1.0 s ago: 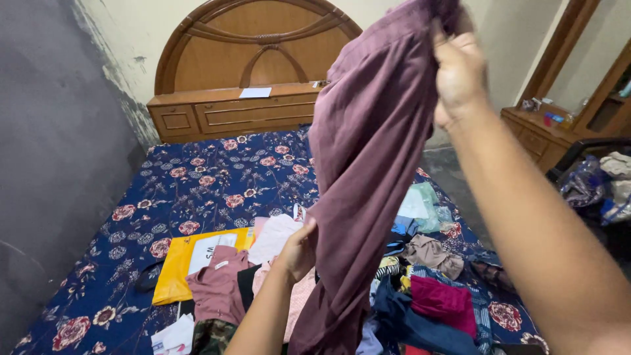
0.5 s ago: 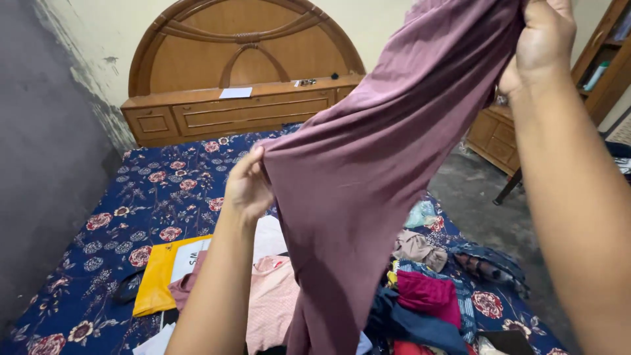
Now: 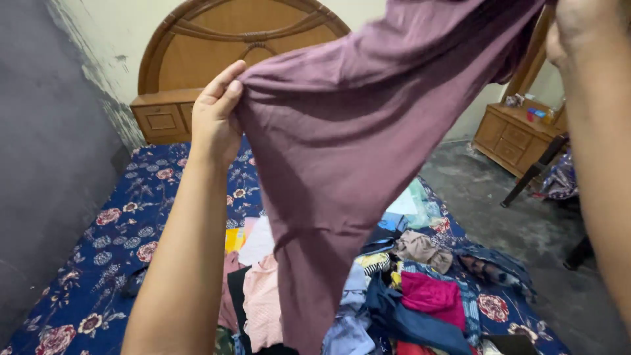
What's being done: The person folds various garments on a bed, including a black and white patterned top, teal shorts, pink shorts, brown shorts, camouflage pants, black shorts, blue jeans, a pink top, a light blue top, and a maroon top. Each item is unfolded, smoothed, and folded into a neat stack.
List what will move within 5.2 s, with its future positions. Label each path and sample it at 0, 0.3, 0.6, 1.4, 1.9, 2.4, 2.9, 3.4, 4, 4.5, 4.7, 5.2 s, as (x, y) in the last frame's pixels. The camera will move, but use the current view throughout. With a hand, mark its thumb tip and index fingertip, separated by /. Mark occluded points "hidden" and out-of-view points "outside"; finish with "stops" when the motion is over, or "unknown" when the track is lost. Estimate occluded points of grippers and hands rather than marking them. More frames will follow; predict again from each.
mauve pants: (345, 138) (354, 138) (348, 181) (321, 254) (317, 202) (311, 180) (311, 195) (319, 193) (344, 217) (270, 288) (269, 284) (297, 269)
left hand: (246, 86)/(247, 66) (249, 115)/(253, 106) (231, 165)/(229, 164) (273, 194)/(278, 200) (263, 146)/(246, 124) (252, 118)/(249, 106) (255, 135)/(257, 111) (287, 153)/(274, 142) (306, 234)/(336, 252) (273, 233)/(300, 245) (266, 236)/(291, 245) (239, 278)/(259, 276)
right hand: outside outside (539, 38)/(518, 36) (369, 193)/(354, 200) (378, 146)/(385, 133) (380, 127)/(373, 108) (375, 128)/(370, 111) (386, 131)/(387, 125) (356, 168)/(359, 152) (347, 221)/(347, 201) (354, 235)/(352, 213) (311, 258)/(305, 225)

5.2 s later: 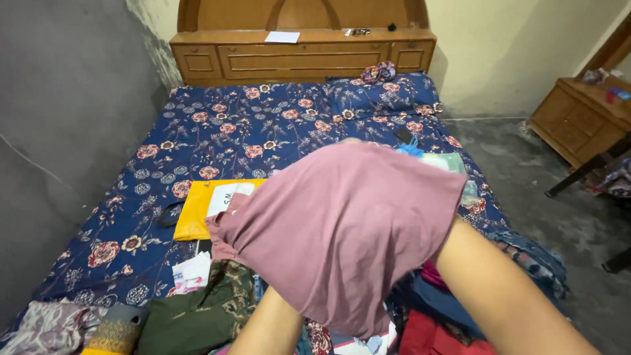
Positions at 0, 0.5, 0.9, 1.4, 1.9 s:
mauve pants: (340, 232) (276, 233) (263, 319) (242, 334) outside
left hand: (279, 232)/(297, 232) (243, 255)/(264, 249) (188, 322)/(207, 309) outside outside
right hand: (364, 225)/(359, 190) (336, 269)/(324, 236) (303, 312)/(292, 294) (291, 354)/(293, 347) outside

